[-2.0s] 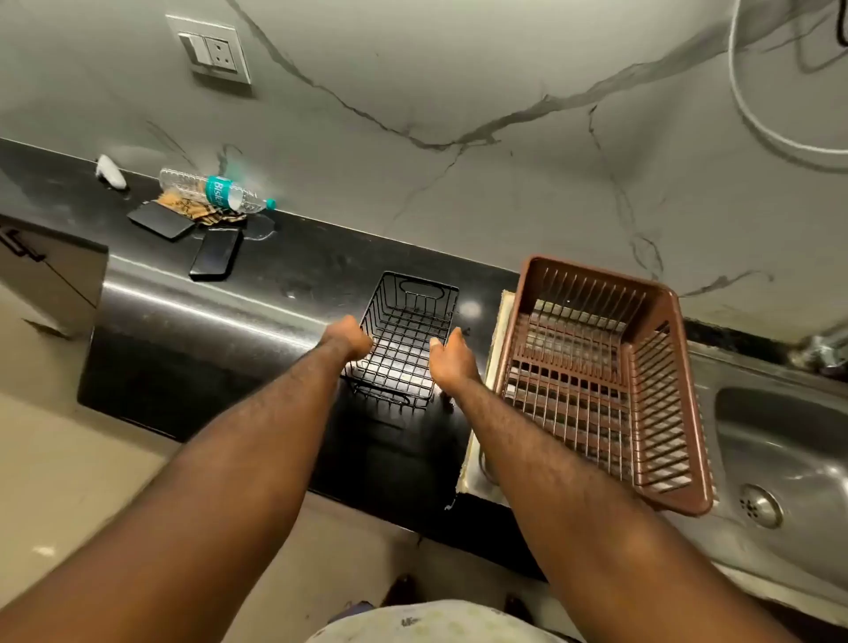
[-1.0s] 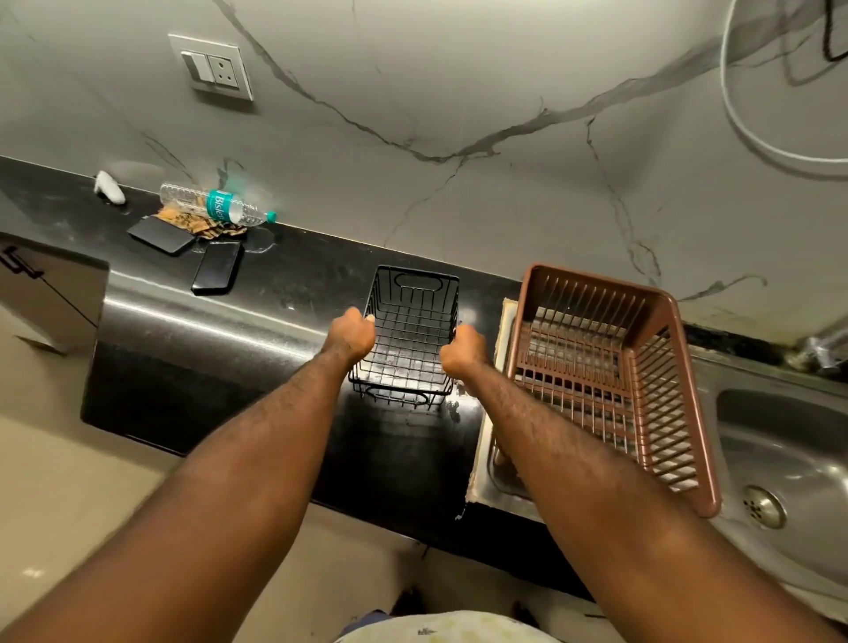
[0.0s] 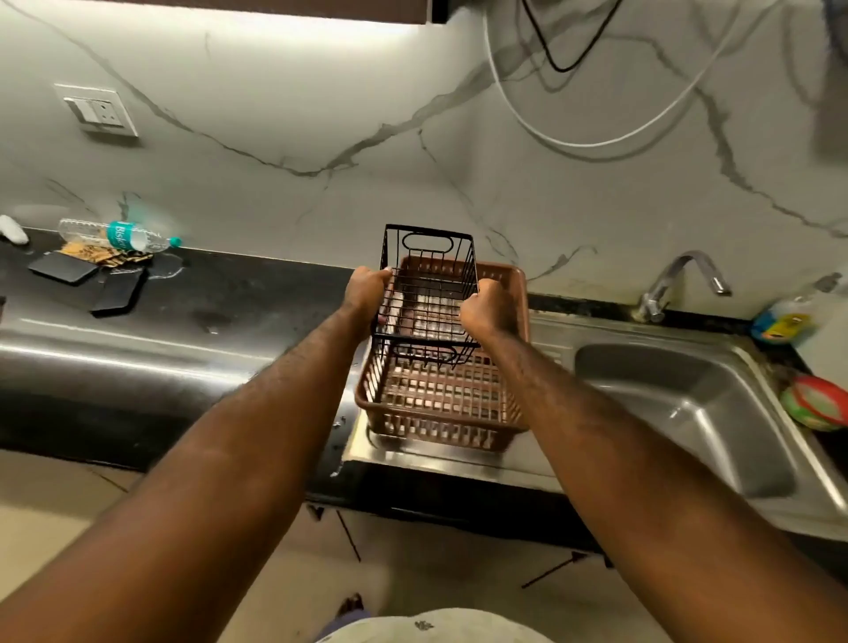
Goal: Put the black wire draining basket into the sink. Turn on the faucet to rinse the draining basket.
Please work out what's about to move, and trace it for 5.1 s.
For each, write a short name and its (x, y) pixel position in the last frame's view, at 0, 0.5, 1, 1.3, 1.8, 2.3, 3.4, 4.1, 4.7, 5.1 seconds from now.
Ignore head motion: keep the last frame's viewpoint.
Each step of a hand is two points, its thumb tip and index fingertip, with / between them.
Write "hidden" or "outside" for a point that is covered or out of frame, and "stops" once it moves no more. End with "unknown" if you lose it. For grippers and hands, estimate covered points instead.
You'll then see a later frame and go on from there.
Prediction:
black wire draining basket: (425, 293) (581, 331) (650, 351) (660, 369) (663, 414) (649, 422) stops
left hand: (391, 272)/(389, 283) (546, 325)/(539, 308) (612, 337)/(599, 324) (629, 354)/(620, 350) (635, 408)/(622, 402) (622, 418)/(614, 418) (620, 414)/(600, 401) (666, 332)/(670, 325) (644, 334)/(641, 331) (637, 340)/(632, 339)
right hand: (483, 304)/(478, 292) (638, 344)/(636, 333) (702, 368)/(707, 355) (713, 385)/(706, 382) (706, 425)/(705, 419) (692, 440)/(691, 432) (686, 431)/(687, 415) (693, 332)/(692, 304) (680, 335)/(664, 300) (673, 348)/(643, 312)

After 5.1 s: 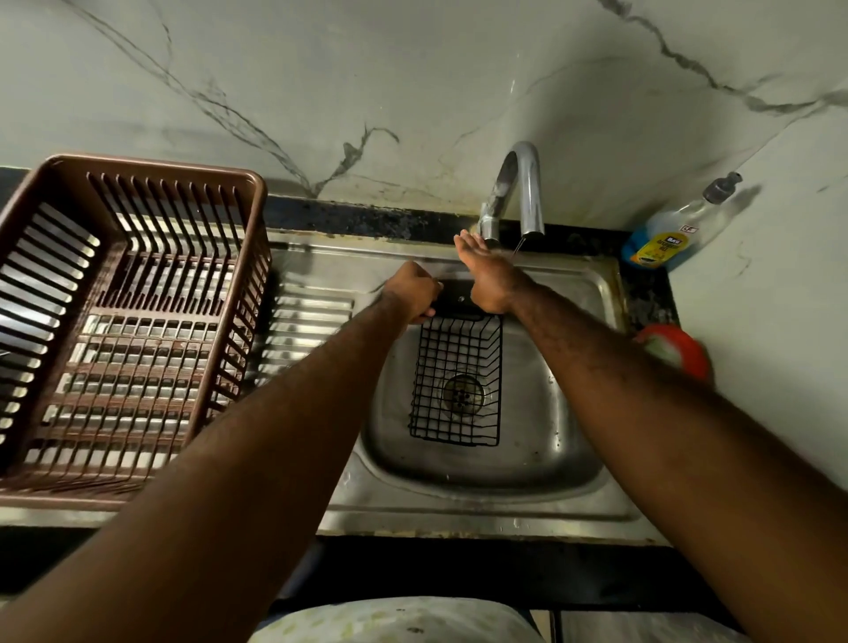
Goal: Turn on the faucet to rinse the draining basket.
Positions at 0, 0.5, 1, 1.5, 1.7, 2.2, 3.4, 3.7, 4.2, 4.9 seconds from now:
black wire draining basket: (458, 375) (458, 375) (457, 376) (467, 394) (480, 388) (512, 388) (521, 388) (520, 392) (527, 388) (511, 374)
left hand: (435, 286)/(432, 281) (424, 356)/(411, 324) (413, 384)/(408, 368) (424, 362)/(400, 333) (430, 332)/(412, 299) (442, 347)/(462, 304) (452, 336)/(474, 295) (468, 340)/(488, 296) (467, 339)/(489, 304) (455, 326)/(465, 319)
right hand: (489, 290)/(460, 235) (499, 343)/(491, 311) (489, 388)/(497, 368) (505, 388)/(493, 373) (518, 372)/(496, 351) (540, 363)/(514, 349) (488, 295)/(478, 294) (503, 306)/(476, 306) (498, 306)/(482, 300) (503, 288)/(482, 279)

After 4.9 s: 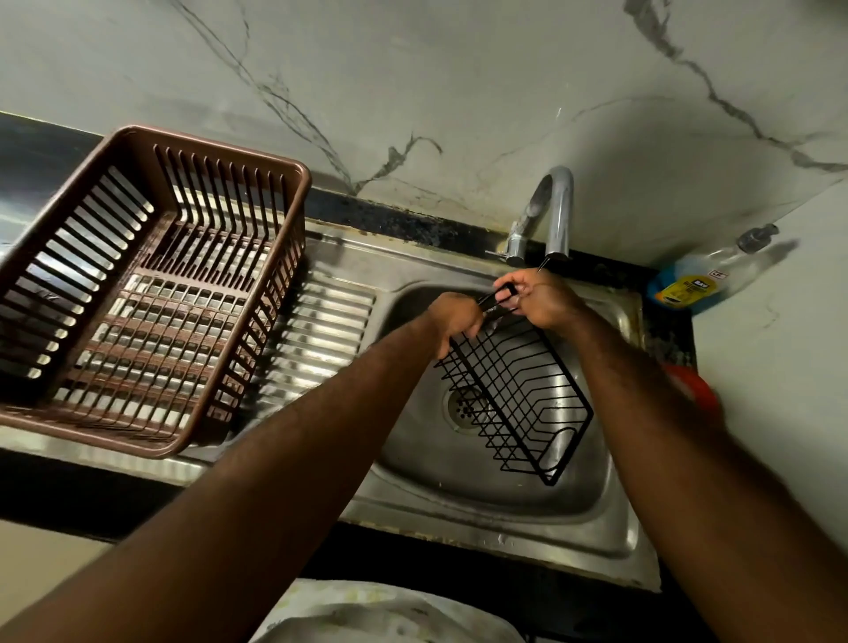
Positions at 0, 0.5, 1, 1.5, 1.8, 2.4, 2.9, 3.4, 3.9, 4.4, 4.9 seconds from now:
black wire draining basket: (517, 390) (516, 393) (494, 393) (515, 394) (509, 406) (525, 420) (542, 399) (512, 386) (506, 380) (514, 386) (512, 388)
left hand: (468, 334)/(479, 329) (475, 335)/(486, 327) (474, 335)/(494, 318) (477, 334)/(485, 326) (471, 341)/(477, 336) (477, 327)/(482, 331) (496, 294)/(494, 312) (488, 289)/(492, 320) (483, 283)/(494, 304) (501, 292)/(509, 310) (493, 289)/(507, 304)
right hand: (522, 306)/(502, 294) (515, 308)/(496, 301) (508, 316)/(484, 296) (501, 305)/(493, 299) (517, 319)/(485, 310) (506, 324)/(490, 305) (517, 313)/(511, 300) (522, 295)/(518, 305) (508, 287)/(498, 291) (497, 279)/(534, 293) (497, 317)/(501, 302)

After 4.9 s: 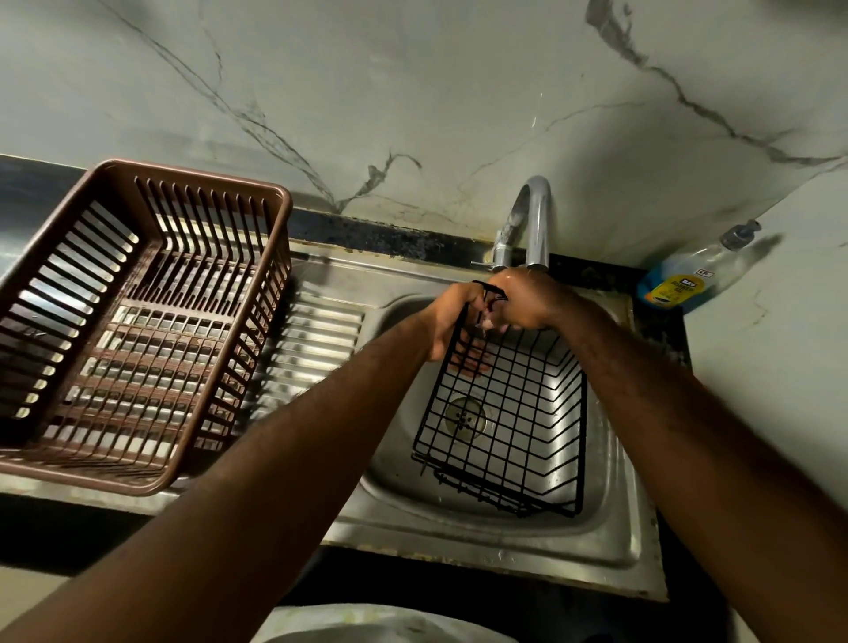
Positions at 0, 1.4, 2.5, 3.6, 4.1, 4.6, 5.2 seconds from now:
black wire draining basket: (504, 400) (480, 398) (520, 391) (507, 378) (510, 381) (514, 374) (511, 397)
left hand: (480, 301)/(494, 316) (471, 301)/(476, 315) (473, 305)/(480, 315) (460, 294)/(464, 307) (461, 300)/(468, 311) (459, 295)/(468, 306) (465, 308)/(480, 318)
right hand: (485, 330)/(489, 314) (506, 316)/(490, 317) (494, 344)/(485, 341) (478, 326)/(483, 318) (485, 324)/(482, 282) (492, 321)/(481, 297) (527, 332)/(515, 307)

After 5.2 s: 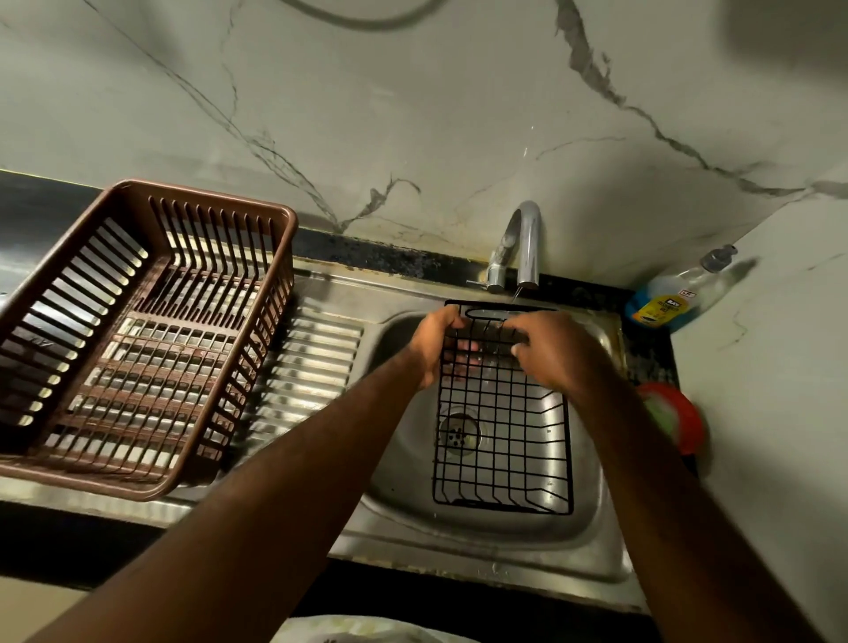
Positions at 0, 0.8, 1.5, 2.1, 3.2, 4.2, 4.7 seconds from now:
black wire draining basket: (504, 408) (532, 406) (533, 401) (534, 400) (541, 368) (546, 369) (536, 367)
left hand: (460, 323)/(474, 333) (508, 325)/(506, 329) (519, 324)/(518, 315) (516, 323)/(527, 335) (517, 318)/(532, 315) (526, 322)/(537, 314) (519, 296)/(515, 314)
right hand: (519, 346)/(507, 322) (573, 383)/(617, 349) (576, 377)/(626, 344) (579, 378)/(622, 345) (581, 349)/(637, 314) (585, 354)/(644, 313) (575, 352)/(631, 309)

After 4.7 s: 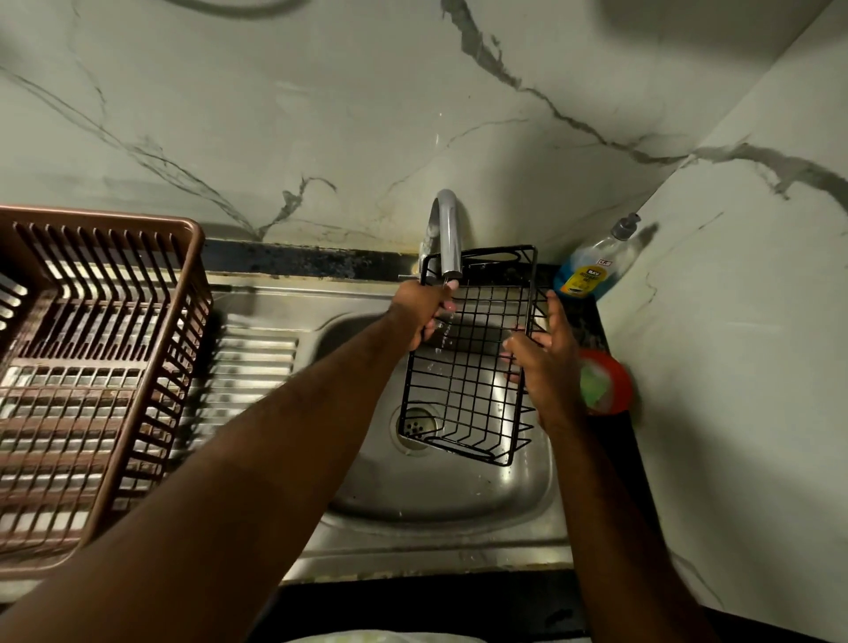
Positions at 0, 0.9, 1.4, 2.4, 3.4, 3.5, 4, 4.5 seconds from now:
black wire draining basket: (473, 354) (470, 346) (474, 337) (480, 333) (487, 325) (483, 328) (476, 321) (486, 322)
left hand: (449, 285)/(448, 304) (433, 319)/(448, 319) (444, 299)/(442, 299) (450, 301)/(453, 306) (451, 312)/(454, 313) (444, 314)/(451, 315) (443, 296)/(440, 301) (450, 303)/(453, 312)
right hand: (503, 335)/(551, 285) (502, 328)/(549, 283) (504, 324)/(554, 272) (511, 316)/(563, 276) (517, 312)/(576, 275) (515, 314)/(574, 276) (508, 307)/(568, 272) (523, 310)/(575, 272)

